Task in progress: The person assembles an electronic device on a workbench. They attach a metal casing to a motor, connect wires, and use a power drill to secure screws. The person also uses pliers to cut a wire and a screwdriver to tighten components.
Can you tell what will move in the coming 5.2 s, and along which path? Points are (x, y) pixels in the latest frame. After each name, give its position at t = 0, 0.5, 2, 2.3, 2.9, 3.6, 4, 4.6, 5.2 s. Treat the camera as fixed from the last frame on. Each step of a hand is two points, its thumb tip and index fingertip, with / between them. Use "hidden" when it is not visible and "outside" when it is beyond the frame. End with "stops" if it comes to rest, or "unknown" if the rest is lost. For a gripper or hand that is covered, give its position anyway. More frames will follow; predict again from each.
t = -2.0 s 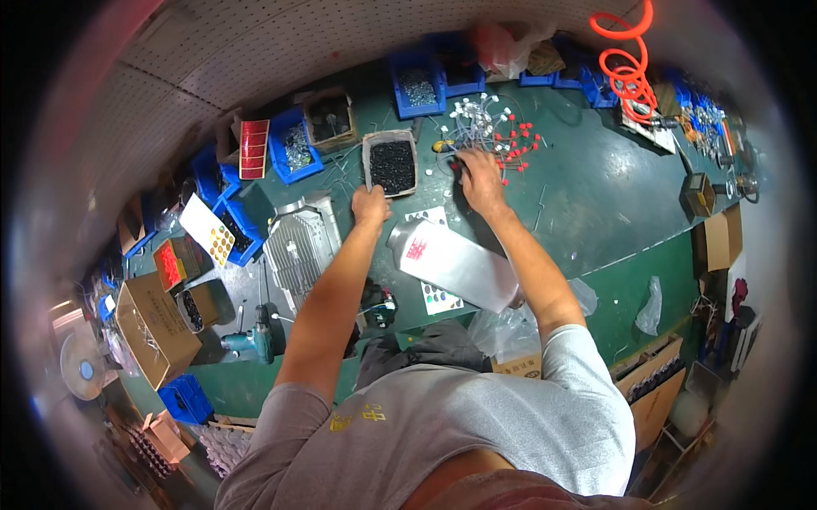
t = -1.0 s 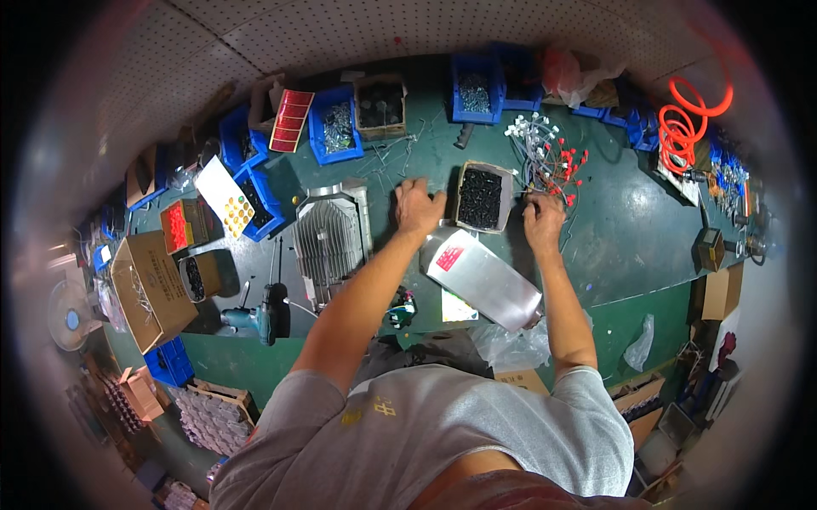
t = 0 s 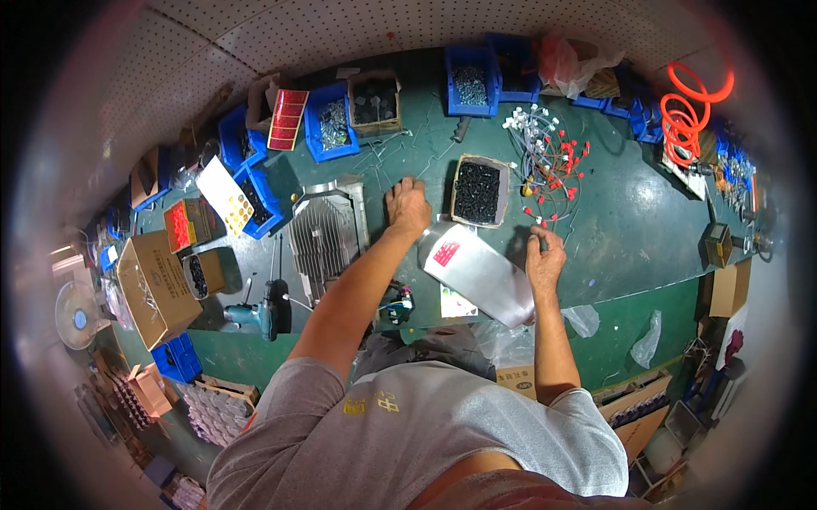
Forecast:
thin bent metal wire: hidden hidden hidden hidden hidden hidden hidden (387, 184) (366, 270)
left hand: (424, 204)/(419, 183) (413, 184)/(397, 158) (417, 163)/(397, 138) (412, 152)/(392, 128) (426, 170)/(408, 141) (426, 193)/(409, 155) (393, 192)/(385, 159) (374, 198)/(371, 173) (364, 284)/(371, 273)
right hand: (536, 237)/(536, 230) (537, 245)/(536, 238) (533, 246)/(532, 239) (533, 249)/(532, 242) (531, 244)/(530, 236) (492, 236)/(489, 226) (459, 247)/(458, 238) (391, 189)/(390, 166) (372, 260)/(362, 252)

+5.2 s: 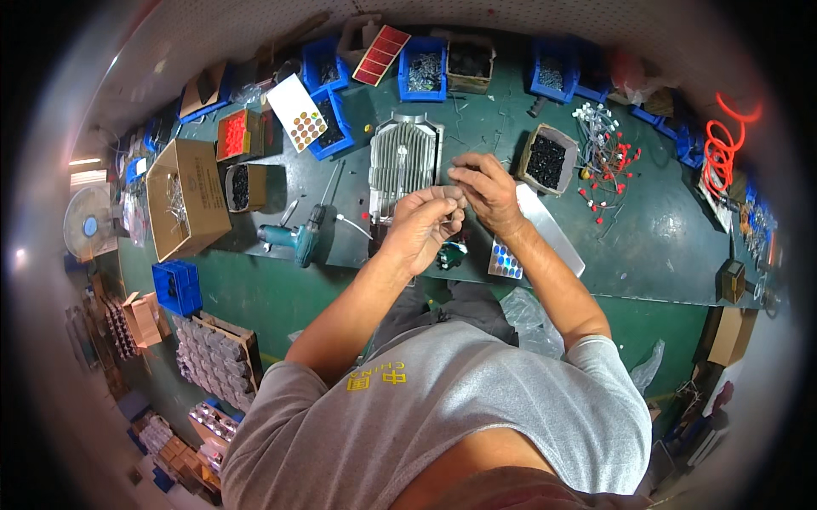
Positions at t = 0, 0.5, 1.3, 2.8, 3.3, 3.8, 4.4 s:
thin bent metal wire: (453, 189) (424, 116) (417, 119) (400, 151) (405, 140) (404, 157) (404, 158)
left hand: (450, 199)/(459, 192) (399, 220)/(405, 208) (407, 224)/(412, 213) (396, 182)/(390, 170) (396, 197)/(393, 186) stops
right hand: (458, 184)/(455, 170) (426, 108)/(425, 106) (421, 113)/(424, 110) (412, 147)/(408, 137) (420, 147)/(413, 134) (412, 154)/(411, 146) (414, 150)/(414, 144)

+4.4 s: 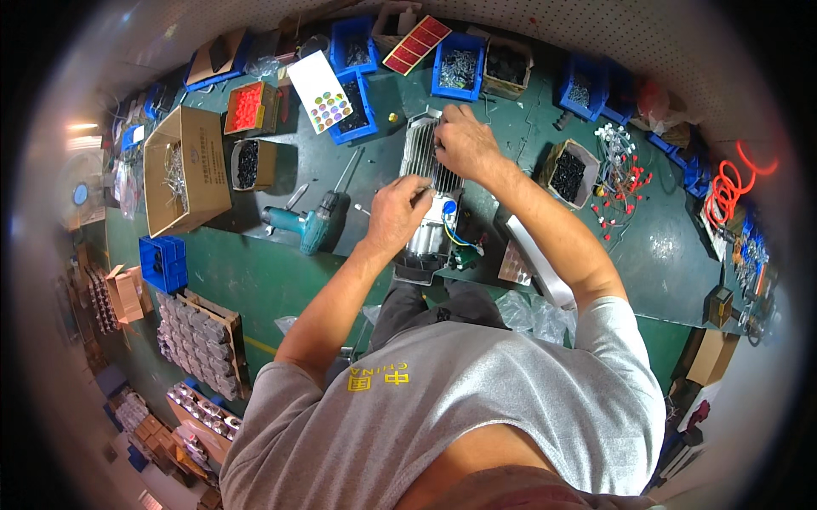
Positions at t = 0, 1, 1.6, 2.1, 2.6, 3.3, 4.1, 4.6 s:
thin bent metal wire: (435, 154) (456, 141) (437, 150) (438, 151) hidden hidden hidden hidden
left hand: (431, 195)/(426, 184) (435, 199)/(431, 189) (432, 193)/(428, 183) (434, 199)/(430, 189) (433, 200)/(433, 186) (411, 195)/(433, 184) (386, 250)/(391, 236) (390, 226)/(397, 213)
right hand: (446, 148)/(447, 142) (466, 146)/(460, 134) (446, 150)/(448, 144) (444, 152)/(447, 146) (453, 182)/(438, 167) (442, 195)/(469, 163) (454, 198)/(467, 167) (444, 191)/(475, 145)

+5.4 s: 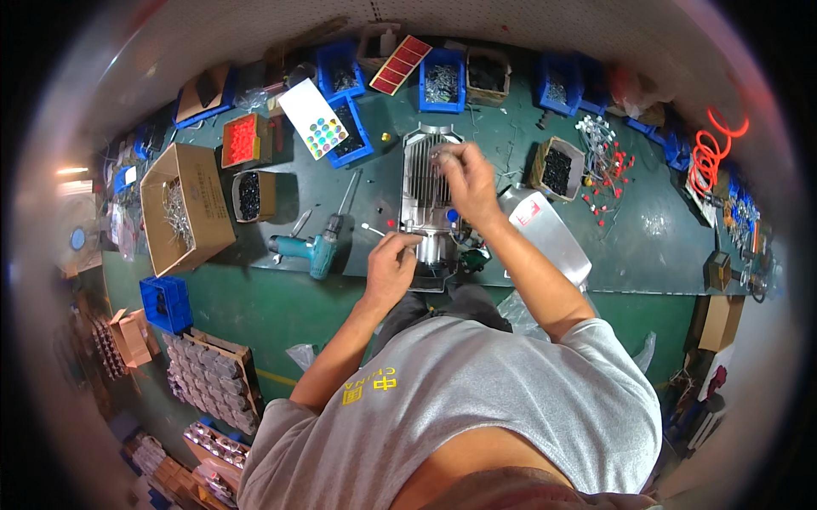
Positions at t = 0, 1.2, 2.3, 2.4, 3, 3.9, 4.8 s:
thin bent metal wire: (437, 156) (333, 254) (320, 312) (301, 312) (230, 356) (153, 313) (155, 273)
left hand: (408, 249)/(417, 240) (305, 248)/(312, 243) (289, 306)/(291, 300) (281, 309)/(283, 304) (222, 358)/(228, 358) (189, 348)/(193, 348) (166, 268)/(166, 261)
right hand: (446, 157)/(443, 154) (357, 240)/(352, 246) (343, 304)/(332, 307) (328, 306)/(319, 311) (236, 359)/(234, 350) (157, 314)/(161, 314) (153, 271)/(156, 272)

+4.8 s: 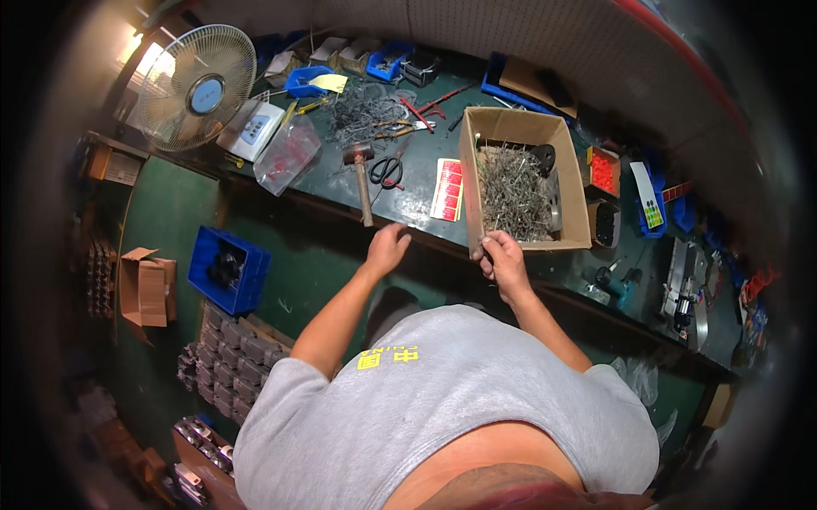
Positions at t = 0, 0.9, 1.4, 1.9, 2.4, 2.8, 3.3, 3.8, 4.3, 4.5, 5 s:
thin bent metal wire: (483, 241) (488, 223) (483, 205) (466, 155) (466, 149) (469, 146) (470, 147) (474, 152) (473, 153) (471, 153) (452, 171)
yellow-handled pliers: (398, 129) (403, 129) (406, 129) (417, 101) (445, 120) (437, 123) (450, 132) (456, 139) (454, 135) (452, 133) (442, 165)
left hand: (408, 236)/(405, 226) (403, 141)/(401, 136) (397, 135)/(389, 136) (418, 128)/(426, 130) (442, 135)/(447, 149) (442, 130)/(455, 151) (454, 148)/(456, 166) (456, 155)/(459, 170) (456, 151)/(460, 165) (453, 151)/(453, 160) (435, 188)/(429, 184)
right hand: (486, 237)/(482, 240) (500, 204)/(494, 206) (494, 188)/(489, 189) (469, 148)/(465, 150) (472, 145)/(469, 147) (476, 146)/(476, 148) (471, 155)/(469, 156) (471, 161)/(471, 160) (470, 163)/(471, 161) (465, 164)/(467, 164) (428, 171)/(435, 173)

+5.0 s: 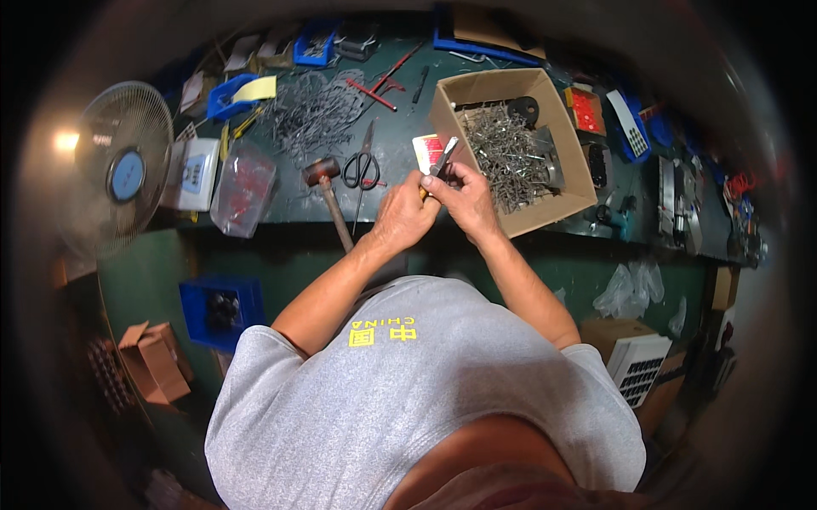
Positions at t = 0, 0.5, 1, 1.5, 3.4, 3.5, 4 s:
thin bent metal wire: (451, 171) (423, 243) (383, 268) (352, 290) hidden hidden hidden
yellow-handled pliers: (438, 167) (413, 255) (379, 280) (355, 298) (402, 283) (405, 282) (395, 283)
left hand: (434, 193)/(423, 186) (416, 289)/(407, 289) (387, 311)/(391, 304) (371, 326)/(370, 315) (402, 286)/(402, 286) (404, 285)/(404, 285) (395, 289)/(392, 283)
right hand: (425, 180)/(429, 176) (408, 255)/(413, 257) (384, 278)/(382, 274) (354, 297)/(354, 295) (443, 162)/(447, 139) (450, 163)/(453, 141) (429, 176)/(424, 161)

